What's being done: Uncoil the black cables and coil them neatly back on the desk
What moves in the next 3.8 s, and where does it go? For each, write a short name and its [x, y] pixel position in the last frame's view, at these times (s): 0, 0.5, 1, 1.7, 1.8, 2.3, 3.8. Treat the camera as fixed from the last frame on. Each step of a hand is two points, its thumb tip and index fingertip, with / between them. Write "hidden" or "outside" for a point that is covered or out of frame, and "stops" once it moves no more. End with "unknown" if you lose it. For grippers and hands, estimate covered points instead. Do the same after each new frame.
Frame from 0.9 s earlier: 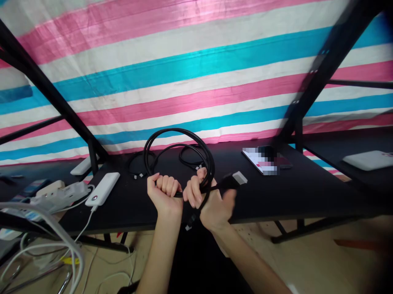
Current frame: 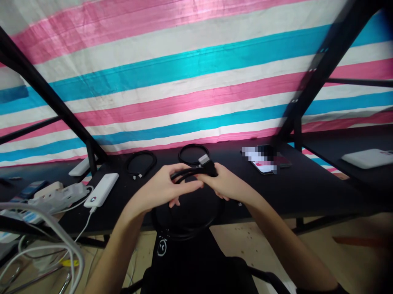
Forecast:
black cable: [187, 200] [190, 191] [196, 171] [201, 171] [199, 171] [197, 157] [205, 150]
left hand: [195, 185]/[196, 178] [186, 161]/[172, 186] [169, 161]/[167, 182] [175, 162]/[184, 167] [172, 163]/[182, 170] [192, 154]/[194, 168] [198, 170]/[196, 169]
right hand: [194, 176]/[202, 186] [187, 170]/[197, 178] [208, 147]/[211, 162] [215, 151]/[228, 167] [214, 153]/[223, 167] [212, 160]/[231, 121] [234, 139]/[225, 155]

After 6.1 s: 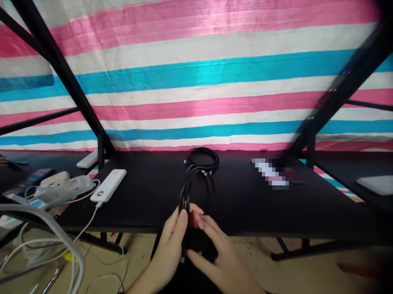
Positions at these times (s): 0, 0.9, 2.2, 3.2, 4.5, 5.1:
black cable: [197, 200] [280, 219] [237, 192] [247, 183] [239, 211] [241, 183]
left hand: [185, 208]/[199, 215] [160, 178]/[165, 184] [117, 177]/[118, 182] [168, 197]/[161, 176] [175, 185]/[175, 183] [166, 143]/[169, 150]
right hand: [193, 249]/[187, 222] [292, 210]/[283, 206] [322, 227]/[304, 226] [280, 158]/[280, 151] unknown

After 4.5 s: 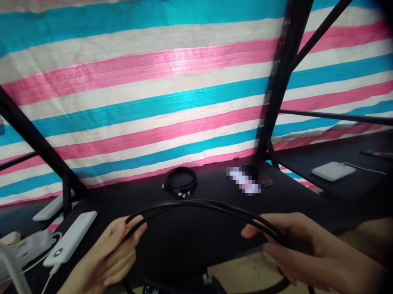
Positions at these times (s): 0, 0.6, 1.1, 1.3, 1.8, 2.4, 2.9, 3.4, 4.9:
black cable: [201, 237] [182, 211] [179, 219] [182, 223] [169, 212] [172, 214] [179, 228] [172, 216] [184, 265]
left hand: [130, 225]/[132, 222] [120, 179]/[117, 190] [134, 185]/[121, 203] [138, 188]/[125, 208] [132, 207]/[116, 241] [173, 240]/[171, 291] [164, 236]/[149, 209] [139, 210]/[123, 237] [178, 232]/[178, 232]

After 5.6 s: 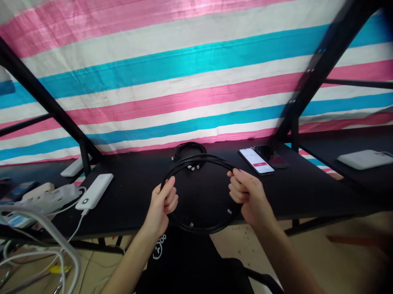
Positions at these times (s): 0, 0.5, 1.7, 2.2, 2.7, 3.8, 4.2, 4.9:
black cable: [201, 193] [197, 174] [192, 167] [185, 181] [188, 179] [193, 163] [191, 171] [194, 150]
left hand: [174, 178]/[162, 198] [175, 166]/[173, 180] [174, 153]/[171, 169] [188, 167]/[179, 174] [168, 163]/[155, 176] [175, 162]/[176, 161] [175, 154]/[174, 152] [179, 140]/[178, 141]
right hand: [233, 169]/[227, 177] [219, 156]/[213, 156] [192, 152]/[196, 139] [187, 160]/[190, 169] [192, 161]/[205, 168] [212, 156]/[226, 172] [207, 150]/[207, 154] [202, 137]/[201, 138]

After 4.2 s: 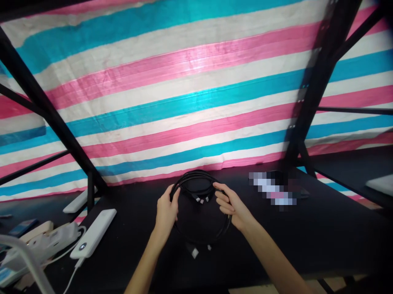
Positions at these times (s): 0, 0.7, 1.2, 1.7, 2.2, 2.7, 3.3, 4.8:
black cable: [198, 186] [198, 186] [198, 186] [198, 186] [198, 186] [198, 186] [182, 191] [135, 199]
black cable: [200, 208] [200, 179] [197, 184] [197, 183] [197, 183] [197, 183] [182, 188] [129, 191]
black cable: [198, 189] [198, 189] [198, 189] [198, 189] [198, 189] [198, 189] [183, 194] [135, 202]
left hand: [182, 188]/[180, 185] [185, 169]/[184, 169] [180, 180]/[180, 176] [170, 189]/[172, 189] unknown
right hand: [214, 183]/[216, 188] [208, 165]/[207, 165] [211, 176]/[212, 172] [222, 180]/[221, 177] [220, 184]/[221, 183] [217, 185]/[219, 185] [218, 184]/[218, 185] [213, 188]/[211, 188]

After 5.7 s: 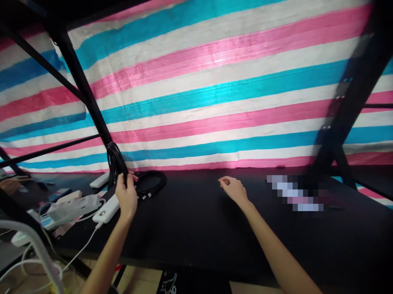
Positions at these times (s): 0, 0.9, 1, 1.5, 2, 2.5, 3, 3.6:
black cable: [118, 167] outside outside outside [193, 236] [166, 226] [176, 221] [171, 203]
left hand: [130, 175]/[134, 174] outside/[215, 285] outside outside [75, 224]/[83, 231] [74, 208]/[79, 223] [109, 216]/[121, 230] [123, 191]/[134, 207]
right hand: [222, 182]/[219, 182] outside outside outside [290, 258]/[271, 250] [236, 239]/[256, 275] [241, 238]/[251, 252] [190, 196]/[196, 193]

